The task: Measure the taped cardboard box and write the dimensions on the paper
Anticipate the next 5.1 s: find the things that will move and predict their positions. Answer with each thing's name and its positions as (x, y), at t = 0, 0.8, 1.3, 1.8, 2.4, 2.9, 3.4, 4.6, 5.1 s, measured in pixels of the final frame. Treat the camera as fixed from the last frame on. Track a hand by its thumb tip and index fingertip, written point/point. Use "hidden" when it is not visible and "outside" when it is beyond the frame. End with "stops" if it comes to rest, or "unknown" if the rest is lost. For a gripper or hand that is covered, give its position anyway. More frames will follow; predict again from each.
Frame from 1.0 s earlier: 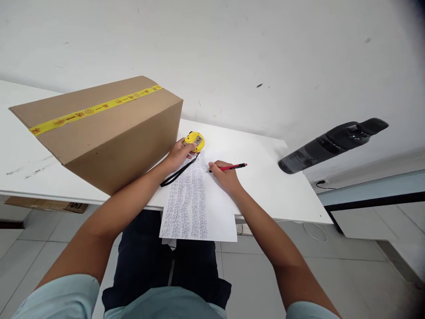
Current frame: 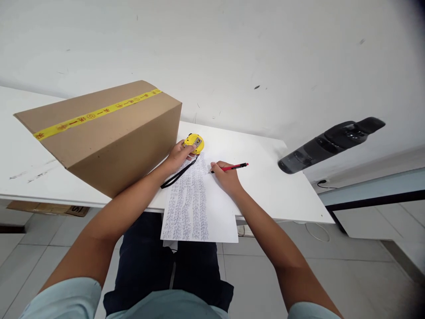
cardboard box with yellow tape: (111, 135) (111, 135) (111, 135) (125, 145) (154, 166) (154, 166) (154, 166) (154, 166) (141, 157)
yellow tape measure: (194, 144) (205, 296) (217, 259) (201, 219) (256, 210) (225, 244) (238, 155) (230, 250) (226, 188)
sheet of paper with handwriting: (199, 204) (199, 204) (199, 204) (209, 199) (237, 203) stops
left hand: (196, 146)/(194, 146) (198, 302)/(206, 282) (178, 308)/(173, 251) unknown
right hand: (212, 163)/(213, 173) (222, 179)/(213, 168) (227, 255)/(205, 252) (196, 224)/(199, 206) (240, 217)/(254, 202) (211, 270)/(213, 224) (228, 162)/(244, 136) (220, 282)/(231, 227) (219, 184)/(221, 182)

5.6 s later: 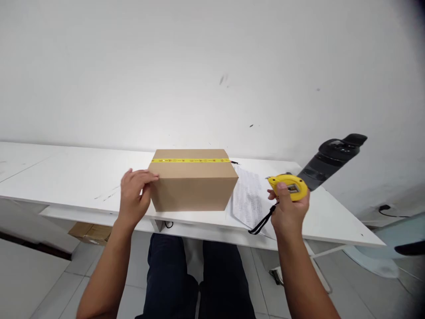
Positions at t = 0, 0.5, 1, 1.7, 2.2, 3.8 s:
yellow tape measure: (289, 187) (266, 184) (211, 208) (281, 174) (259, 175) (263, 216)
left hand: (148, 182)/(157, 179) (159, 188)/(159, 174) (176, 197)/(175, 177) (124, 177)/(129, 171) (145, 180)/(147, 164) unknown
right hand: (277, 180)/(286, 182) (259, 180)/(263, 181) (197, 225)/(208, 201) (271, 183)/(289, 169) (253, 180)/(263, 163) (259, 224)/(262, 201)

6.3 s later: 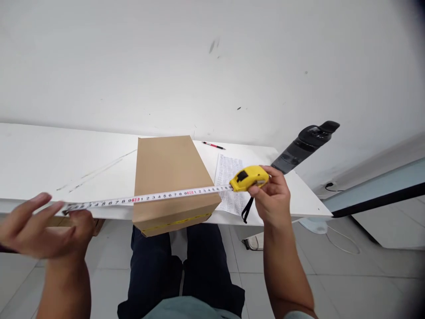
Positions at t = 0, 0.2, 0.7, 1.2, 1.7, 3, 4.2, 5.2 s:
cardboard box with yellow tape: (174, 184) (174, 184) (175, 185) (157, 162) (154, 144) stops
yellow tape measure: (250, 178) (244, 175) (232, 177) (201, 163) (196, 236) (212, 171) stops
red and black pen: (214, 145) (214, 145) (214, 145) (214, 145) (214, 145) (214, 144) (243, 171) (243, 170)
sheet of paper with handwriting: (242, 189) (242, 189) (242, 189) (242, 189) (242, 189) (222, 199) (219, 197) (219, 197)
left hand: (62, 225)/(44, 223) (107, 207)/(103, 199) (143, 234)/(140, 197) (118, 176)/(115, 164) (191, 250)/(184, 240) (220, 179)/(215, 169) (220, 173)/(214, 164) (220, 175)/(215, 164)
right hand: (247, 187)/(260, 169) (241, 182)/(249, 165) (233, 186)/(240, 166) (201, 170)/(206, 155) (199, 246)/(194, 218) (224, 149)/(222, 147) (226, 171)/(232, 179) (227, 172)/(234, 179)

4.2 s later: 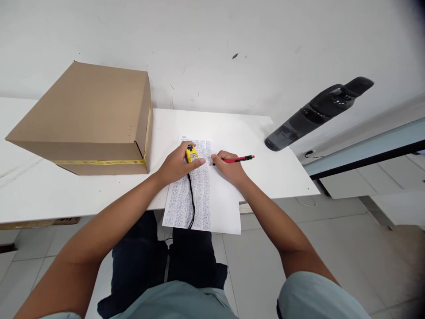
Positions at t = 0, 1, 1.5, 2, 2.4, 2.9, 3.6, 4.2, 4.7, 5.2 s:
yellow tape measure: (192, 154) (192, 157) (193, 156) (189, 153) (190, 154) (190, 155) (222, 298) (197, 207) (161, 130) (169, 124)
red and black pen: (234, 160) (234, 160) (236, 160) (236, 159) (236, 160) (238, 160) (210, 187) stops
left hand: (204, 161)/(195, 148) (204, 164)/(197, 148) (205, 164)/(198, 148) (198, 159)/(195, 142) (199, 160)/(197, 143) (195, 161)/(195, 143) (244, 308)/(257, 314) (40, 238)/(49, 229) outside/(12, 147) (47, 166)/(52, 142)
right hand: (211, 156)/(218, 165) (212, 157)/(221, 166) (213, 156)/(219, 166) (214, 156)/(222, 165) (214, 157)/(224, 165) (217, 151)/(221, 162) (241, 188)/(223, 163) (183, 223)/(193, 189) (148, 142)/(165, 107) (164, 136)/(160, 112)

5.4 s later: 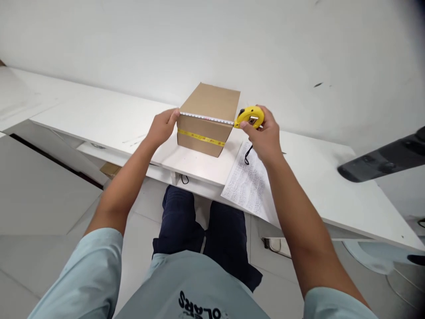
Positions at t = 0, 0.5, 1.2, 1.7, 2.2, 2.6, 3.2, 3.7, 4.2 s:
cardboard box with yellow tape: (208, 120) (209, 129) (207, 132) (219, 124) (210, 123) (213, 124) (204, 130) (204, 130) (208, 132)
yellow tape measure: (250, 117) (262, 128) (265, 139) (261, 200) (278, 182) (281, 171) (268, 175) (286, 139) (265, 130)
sheet of paper with handwriting: (255, 182) (255, 182) (255, 182) (255, 182) (255, 182) (264, 177) (292, 162) stops
left hand: (180, 109)/(183, 115) (181, 130)/(179, 133) (178, 127)/(168, 134) (232, 183)/(213, 195) (249, 145)/(243, 129) (212, 158)/(224, 143) (209, 184)/(217, 171) (142, 138)/(140, 127) (159, 145)/(155, 123)
right hand: (239, 122)/(252, 104) (252, 133)/(263, 114) (256, 143)/(268, 124) (247, 202)/(290, 170) (265, 182)/(279, 178) (274, 170)/(281, 173) (261, 178)/(266, 170) (278, 149)/(294, 134) (264, 136)/(274, 120)

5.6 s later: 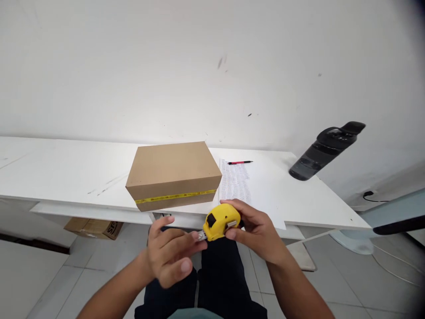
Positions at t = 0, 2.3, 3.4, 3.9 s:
yellow tape measure: (222, 222) (260, 176) (225, 166) (236, 256)
right hand: (224, 232)/(219, 202) (261, 187)/(268, 160) (228, 173)/(230, 154) (244, 270)/(236, 244)

